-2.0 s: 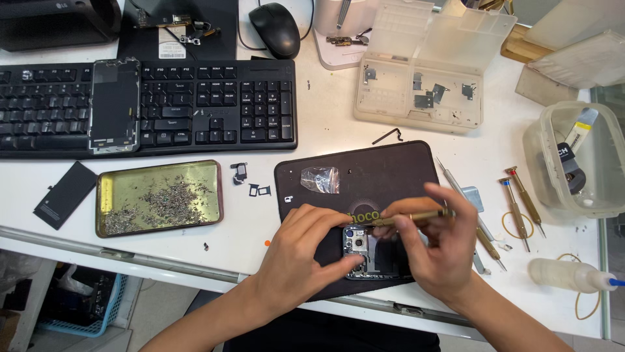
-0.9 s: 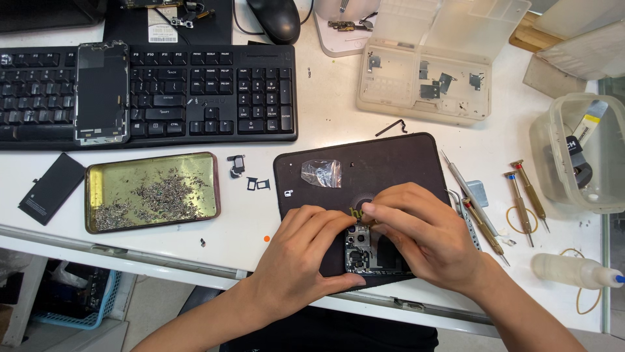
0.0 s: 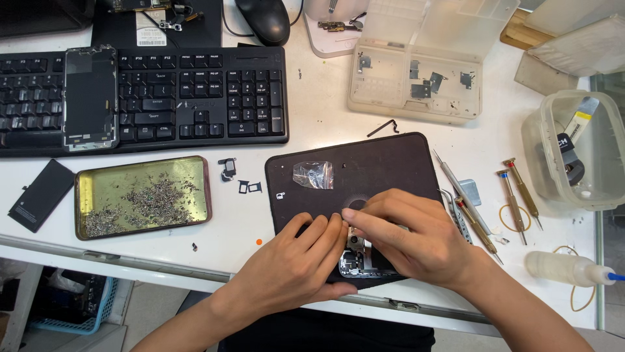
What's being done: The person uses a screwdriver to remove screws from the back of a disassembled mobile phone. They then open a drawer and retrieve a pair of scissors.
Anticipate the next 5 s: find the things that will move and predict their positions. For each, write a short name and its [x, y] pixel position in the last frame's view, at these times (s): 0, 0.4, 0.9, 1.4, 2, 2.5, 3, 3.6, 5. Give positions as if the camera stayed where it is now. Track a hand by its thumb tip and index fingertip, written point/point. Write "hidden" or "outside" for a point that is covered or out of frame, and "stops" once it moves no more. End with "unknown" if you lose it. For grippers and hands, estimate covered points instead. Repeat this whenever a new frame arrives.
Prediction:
brass precision screwdriver: [352, 218] [351, 219] [354, 221] [365, 235] [376, 251] [378, 254] [375, 257] [377, 265] [439, 73]
left hand: [354, 291]/[338, 229] [349, 285]/[337, 234] [350, 287]/[336, 237] [348, 286]/[339, 233] [348, 285]/[340, 230] [349, 284]/[339, 229] [351, 286]/[341, 231] [347, 283]/[339, 229] [350, 290]/[343, 216]
right hand: [359, 233]/[345, 207] [355, 232]/[345, 208] [361, 230]/[350, 209] [364, 235]/[349, 218] [378, 254]/[367, 230] [382, 253]/[367, 227] [378, 255]/[363, 228] [381, 264]/[365, 235] [450, 54]/[439, 57]

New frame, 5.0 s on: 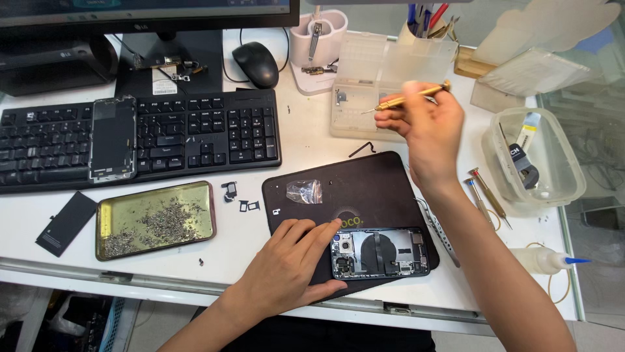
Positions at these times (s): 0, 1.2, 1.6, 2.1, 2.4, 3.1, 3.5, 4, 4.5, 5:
brass precision screwdriver: [406, 99] [371, 207] [366, 209] [365, 210] [366, 211] [366, 212] [364, 212] [367, 223] [363, 220] [342, 219]
left hand: [345, 288]/[335, 220] [332, 242]/[328, 228] [329, 239]/[327, 230] [330, 240]/[326, 233] [329, 239]/[326, 233] [329, 242]/[327, 233] [328, 241]/[326, 227] [347, 289]/[335, 212] stops
right hand: [412, 83]/[405, 86] [368, 208]/[376, 173] [364, 211]/[370, 179] [362, 214]/[368, 183] [364, 215]/[369, 184] [362, 216]/[368, 186] [360, 218]/[364, 186] [361, 229]/[376, 198] [357, 229]/[369, 199] [349, 228]/[333, 205]

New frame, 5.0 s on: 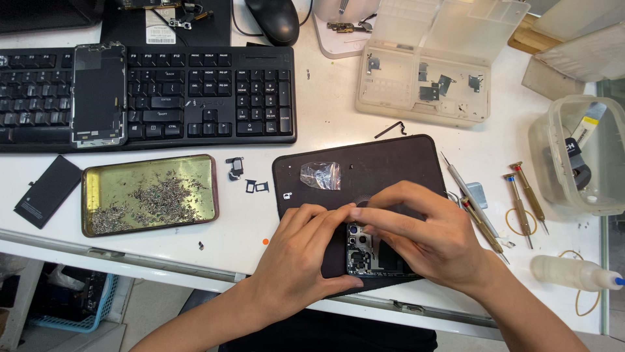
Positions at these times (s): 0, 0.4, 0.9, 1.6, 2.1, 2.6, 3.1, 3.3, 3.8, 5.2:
brass precision screwdriver: [363, 221] hidden hidden [394, 215] [448, 54] [442, 57] [396, 201] [387, 207] [384, 206] [379, 211]
left hand: [358, 289]/[351, 208] [357, 288]/[351, 206] [356, 287]/[349, 210] [355, 290]/[347, 207] [353, 291]/[346, 212] [354, 291]/[347, 212] [348, 255]/[341, 229] [347, 250]/[340, 236] [341, 246]/[338, 240] [341, 247]/[337, 240]
right hand: [369, 231]/[354, 205] [367, 233]/[370, 214] [355, 233]/[363, 218] [384, 221]/[387, 167] [439, 50]/[470, 17] [434, 54]/[459, 25] [393, 194]/[410, 153] [379, 206]/[392, 167] [376, 208]/[388, 168] [373, 215]/[386, 175]

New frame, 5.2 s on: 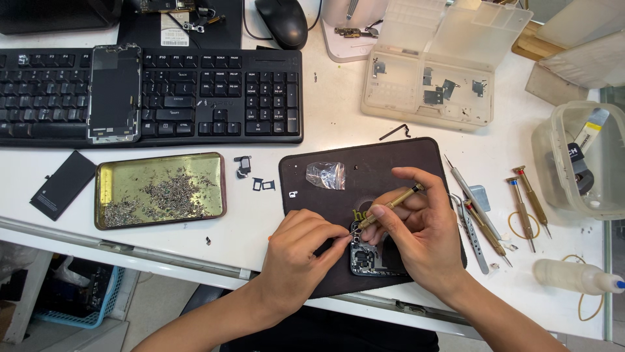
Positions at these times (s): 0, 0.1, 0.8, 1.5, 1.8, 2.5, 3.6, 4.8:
brass precision screwdriver: [387, 207] [387, 207] [385, 208] [385, 209] [383, 210] [406, 216] [404, 216] [386, 218]
left hand: [349, 242]/[344, 235] [349, 243]/[345, 236] [349, 244]/[344, 237] [348, 242]/[342, 235] [348, 243]/[343, 238] [363, 282]/[350, 212] [364, 290]/[361, 217] [366, 286]/[378, 242]
right hand: [381, 211]/[394, 172] [381, 211]/[394, 172] [380, 211]/[391, 175] [382, 210]/[394, 174] [380, 211]/[392, 174] [394, 218]/[426, 183] [392, 216]/[419, 187] [385, 228]/[388, 198]

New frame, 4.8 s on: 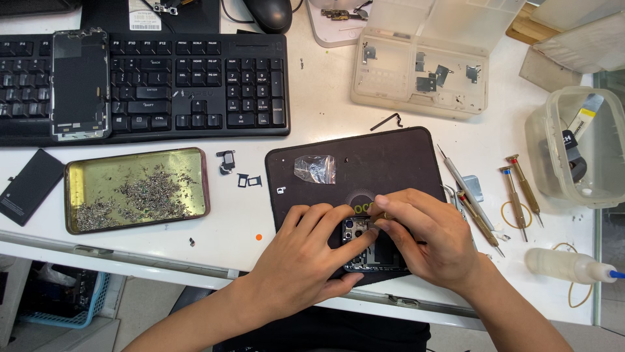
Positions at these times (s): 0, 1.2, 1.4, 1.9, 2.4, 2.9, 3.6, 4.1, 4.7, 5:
brass precision screwdriver: [379, 214] [380, 216] [381, 217] [420, 217] [459, 250] [454, 243] [456, 243] [460, 252] stops
left hand: [359, 282]/[371, 237] [358, 279]/[364, 236] [358, 278]/[365, 235] [359, 279]/[354, 219] [360, 283]/[362, 253] [362, 276]/[361, 248] [354, 279]/[361, 253] [351, 288]/[355, 265] [333, 299]/[332, 275] [263, 302]/[258, 284]
right hand: [378, 223]/[382, 194] [372, 224]/[380, 199] [375, 220]/[381, 197] [413, 222]/[450, 178] [459, 249]/[499, 212] [457, 242]/[479, 201] [458, 240]/[476, 200] [462, 248]/[480, 206] [464, 254]/[484, 212] [464, 252]/[487, 212]

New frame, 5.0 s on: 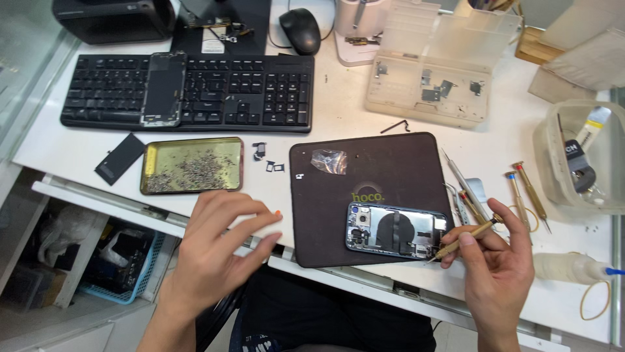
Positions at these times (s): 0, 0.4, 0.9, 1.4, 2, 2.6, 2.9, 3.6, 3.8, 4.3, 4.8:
brass precision screwdriver: [465, 240] [458, 238] [461, 238] [466, 240] [409, 274] [410, 253] [398, 248] [392, 287] [392, 289] [400, 273] [377, 228]
small silver metal bracket: [299, 176] [299, 176] hidden hidden [377, 262] [375, 265] [367, 265] [368, 266] [368, 268] [377, 262] [368, 227]
left hand: [279, 236]/[276, 217] [292, 193]/[289, 181] [305, 187]/[304, 179] [355, 217]/[357, 202] [379, 240]/[375, 226] [369, 255]/[374, 246] [362, 254]/[364, 255] [358, 259]/[359, 261] [359, 261]/[360, 265] [350, 243]/[345, 228] [346, 247]/[350, 208]
right hand: [465, 235]/[489, 201] [458, 233]/[483, 199] [463, 233]/[487, 200] [467, 235]/[493, 203] [389, 278]/[388, 258] [387, 260]/[387, 266] [374, 255]/[375, 254] [366, 268]/[376, 249] [368, 269]/[376, 251] [380, 255]/[384, 240] [373, 230]/[366, 215]

